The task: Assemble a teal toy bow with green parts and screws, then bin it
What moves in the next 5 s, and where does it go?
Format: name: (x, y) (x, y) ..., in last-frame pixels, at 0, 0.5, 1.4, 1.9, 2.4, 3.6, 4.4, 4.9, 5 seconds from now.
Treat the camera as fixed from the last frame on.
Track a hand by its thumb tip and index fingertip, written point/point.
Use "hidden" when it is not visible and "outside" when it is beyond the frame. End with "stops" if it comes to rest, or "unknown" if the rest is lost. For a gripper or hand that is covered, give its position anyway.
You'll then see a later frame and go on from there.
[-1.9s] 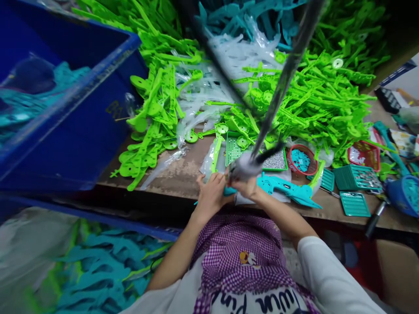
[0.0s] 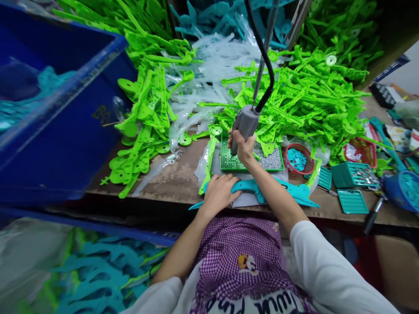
grey electric screwdriver: (245, 125) (245, 125) (279, 124) (268, 159) (265, 153) (273, 130) (255, 131) stops
left hand: (240, 190)/(239, 182) (240, 190)/(240, 181) (242, 190)/(241, 180) (241, 190)/(240, 182) (240, 189)/(238, 183) (243, 183)/(242, 175) (215, 200)/(207, 183) (198, 203)/(194, 203) (199, 202)/(194, 203)
right hand: (230, 129)/(229, 138) (230, 129)/(229, 138) (263, 134)/(248, 137) (252, 168)/(242, 164) (258, 152)/(245, 153) (257, 132)/(247, 138) (243, 133)/(239, 141) stops

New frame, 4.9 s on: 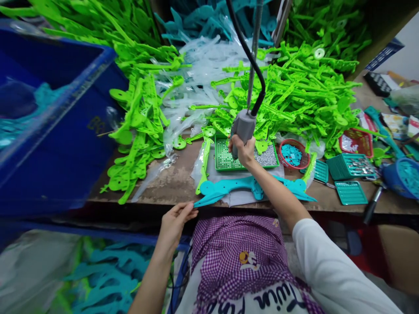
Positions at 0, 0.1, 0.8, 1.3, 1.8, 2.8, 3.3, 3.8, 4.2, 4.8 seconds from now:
grey electric screwdriver: (244, 129) (244, 129) (250, 159) (201, 182) (192, 195) (254, 129) (296, 155) (301, 154) (293, 156) (274, 134)
left hand: (195, 204)/(192, 205) (196, 204)/(192, 204) (197, 204)/(193, 205) (195, 205)/(192, 208) (194, 203)/(192, 206) (194, 204)/(188, 203) (244, 186)/(247, 177) (251, 185)/(250, 173) (250, 184)/(249, 177) (245, 185)/(248, 175)
right hand: (231, 133)/(229, 142) (231, 133)/(230, 141) (226, 173)/(216, 169) (175, 208)/(186, 199) (174, 204)/(185, 197) (245, 133)/(240, 139) (279, 160)/(264, 156) (285, 165)/(263, 157) (279, 169)/(255, 158) (256, 136)/(251, 143)

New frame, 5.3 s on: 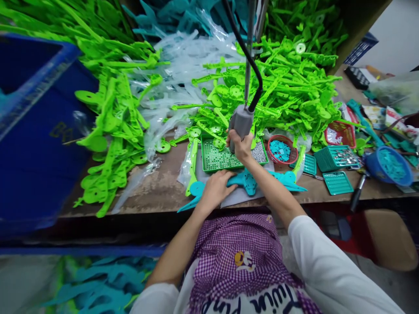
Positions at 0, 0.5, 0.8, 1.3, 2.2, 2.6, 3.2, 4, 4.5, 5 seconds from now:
grey electric screwdriver: (240, 125) (245, 121) (239, 126) (245, 127) (249, 132) (256, 129) (250, 131) (306, 172) (292, 156) (282, 144)
right hand: (229, 128)/(227, 137) (233, 123)/(230, 133) (226, 128)/(226, 137) (232, 130)/(230, 140) (237, 133)/(232, 142) (240, 133)/(236, 139) (237, 134)/(234, 141) (280, 183)/(260, 172) unknown

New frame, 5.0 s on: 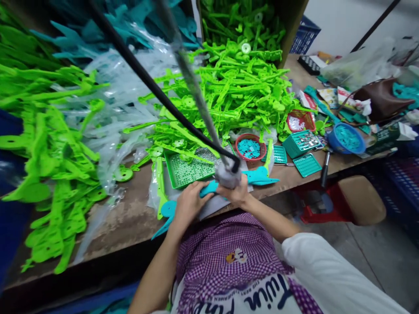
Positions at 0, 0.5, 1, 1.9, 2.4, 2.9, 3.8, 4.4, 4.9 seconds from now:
grey electric screwdriver: (219, 154) (214, 145) (178, 146) (88, 108) stops
small teal cover piece: hidden hidden hidden (254, 151) (232, 167) (228, 173) hidden hidden hidden
left hand: (208, 192)/(208, 185) (200, 199)/(196, 190) (194, 167)/(180, 147) (209, 166)/(189, 152) (230, 171)/(230, 171) (231, 174)/(225, 170) (213, 200)/(211, 183) (213, 198)/(211, 182) (248, 189)/(246, 177)

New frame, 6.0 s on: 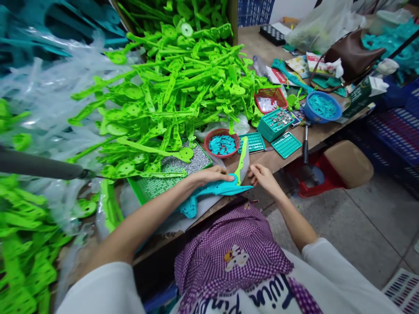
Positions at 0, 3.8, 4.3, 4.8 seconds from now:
grey electric screwdriver: (33, 165) (143, 150) (149, 138) (252, 142)
right hand: (247, 167)/(248, 173) (106, 165)/(127, 168) (104, 146)/(123, 151) (232, 151)/(228, 149)

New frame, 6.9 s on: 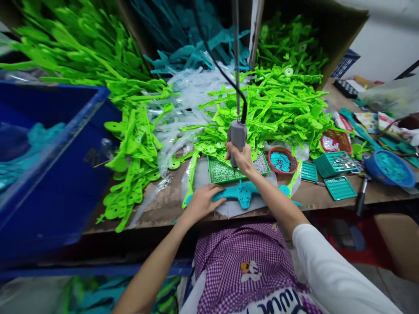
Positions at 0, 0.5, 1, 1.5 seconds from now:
grey electric screwdriver: (236, 140) (236, 140) (293, 141) (276, 159)
right hand: (223, 141)/(227, 151) (226, 143)/(227, 150) (277, 145)/(264, 145) (266, 163)/(262, 168)

